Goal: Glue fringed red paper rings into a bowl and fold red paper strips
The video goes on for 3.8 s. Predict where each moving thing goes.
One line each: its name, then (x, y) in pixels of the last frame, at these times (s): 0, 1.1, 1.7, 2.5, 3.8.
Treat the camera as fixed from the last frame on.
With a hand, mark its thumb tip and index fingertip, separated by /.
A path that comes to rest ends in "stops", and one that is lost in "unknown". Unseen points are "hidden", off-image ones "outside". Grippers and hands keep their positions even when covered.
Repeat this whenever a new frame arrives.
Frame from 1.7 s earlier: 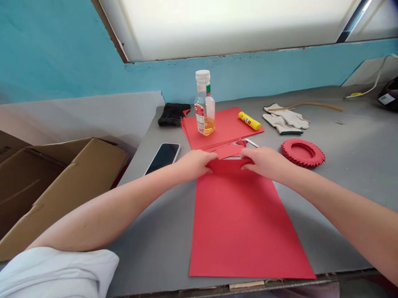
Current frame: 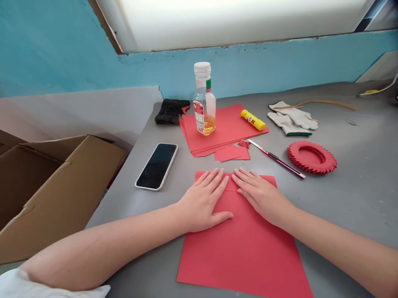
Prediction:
left hand: (234, 218)/(231, 179) (236, 222)/(238, 185) (235, 221)/(238, 184) (214, 220)/(222, 184) (227, 223)/(242, 191)
right hand: (241, 191)/(230, 177) (270, 190)/(263, 175) (247, 188)/(232, 178) (248, 192)/(230, 180) (271, 193)/(252, 183)

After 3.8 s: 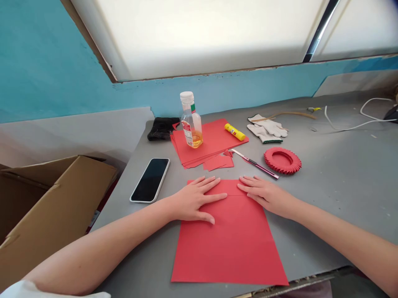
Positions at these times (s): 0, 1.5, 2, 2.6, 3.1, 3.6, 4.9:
large red paper sheet: (225, 232) (224, 230) (226, 229) (226, 229) (222, 228) (211, 228) (209, 233)
purple craft knife: (255, 164) (255, 164) (255, 164) (255, 164) (255, 164) (255, 164) (286, 203)
left hand: (215, 225)/(227, 195) (189, 192)/(180, 196) unknown
right hand: (251, 193)/(236, 187) (246, 189)/(251, 191) (235, 189)/(233, 182) (232, 194)/(230, 182) (245, 200)/(240, 187) (252, 184)/(247, 191) (304, 212)/(283, 200)

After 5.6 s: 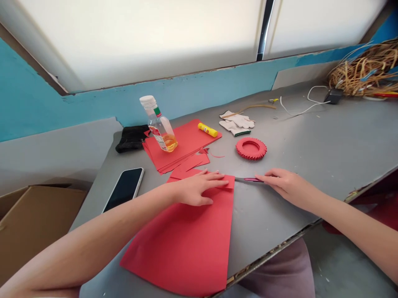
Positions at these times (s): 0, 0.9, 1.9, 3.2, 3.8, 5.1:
large red paper sheet: (187, 230) (187, 235) (178, 238) (198, 223) hidden hidden
purple craft knife: (255, 180) (261, 186) (271, 212) (281, 201) (274, 197) (263, 190)
left hand: (215, 205)/(231, 183) (225, 203)/(229, 167) (237, 252)/(229, 206) (258, 255)/(255, 203) unknown
right hand: (270, 182)/(256, 178) (271, 187)/(258, 186) (292, 218)/(274, 213) (305, 205)/(283, 201) (294, 200)/(275, 197) (279, 192)/(263, 191)

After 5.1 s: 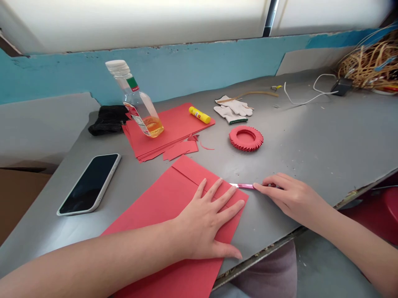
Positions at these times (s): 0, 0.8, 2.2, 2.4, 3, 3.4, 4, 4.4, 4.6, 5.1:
purple craft knife: (254, 186) (241, 179) (228, 174) (225, 173) (217, 168) (211, 165) (203, 161) (198, 157) stops
right hand: (272, 189)/(255, 187) (258, 182)/(243, 180) (248, 176)/(234, 175) (244, 174)/(231, 173) (236, 169)/(223, 169) (229, 166)/(218, 165) (219, 161)/(210, 161) (215, 159)/(206, 159) stops

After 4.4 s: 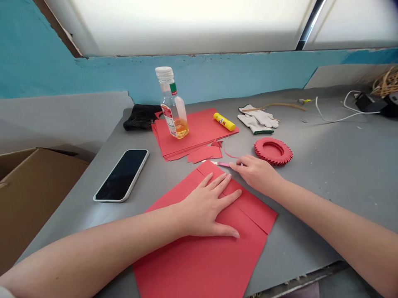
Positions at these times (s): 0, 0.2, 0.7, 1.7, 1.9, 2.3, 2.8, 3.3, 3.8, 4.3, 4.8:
large red paper sheet: hidden (202, 240) (200, 238) (197, 234) (201, 230) (219, 230) (222, 235) (210, 241) (209, 244) (198, 228) (192, 224)
purple craft knife: (229, 165) (229, 164) (230, 164) (279, 174) stops
right hand: (241, 167)/(230, 167) (240, 168)/(230, 166) (242, 167)/(232, 165) (237, 194)/(230, 181) (221, 192)/(216, 175) (223, 174)/(219, 163) (228, 175)/(222, 162) (242, 179)/(234, 186) (219, 201)/(208, 189) (204, 185)/(196, 175) (204, 194)/(194, 175)

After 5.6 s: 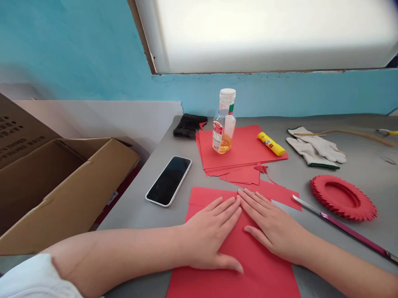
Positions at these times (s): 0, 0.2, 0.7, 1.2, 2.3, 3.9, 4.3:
large red paper sheet: (233, 251) (232, 252) (233, 255) (233, 260) (231, 249) (239, 265) (239, 264)
left hand: (242, 266)/(241, 206) (245, 270)/(244, 207) (241, 264)/(243, 207) (236, 261)/(241, 207) (199, 219)/(196, 204) (207, 206)/(223, 200) (213, 205)/(221, 206)
right hand: (247, 226)/(237, 198) (247, 226)/(237, 198) (239, 228)/(229, 199) (241, 226)/(230, 198) (263, 205)/(258, 208) (257, 208)/(263, 218) (264, 207)/(265, 219)

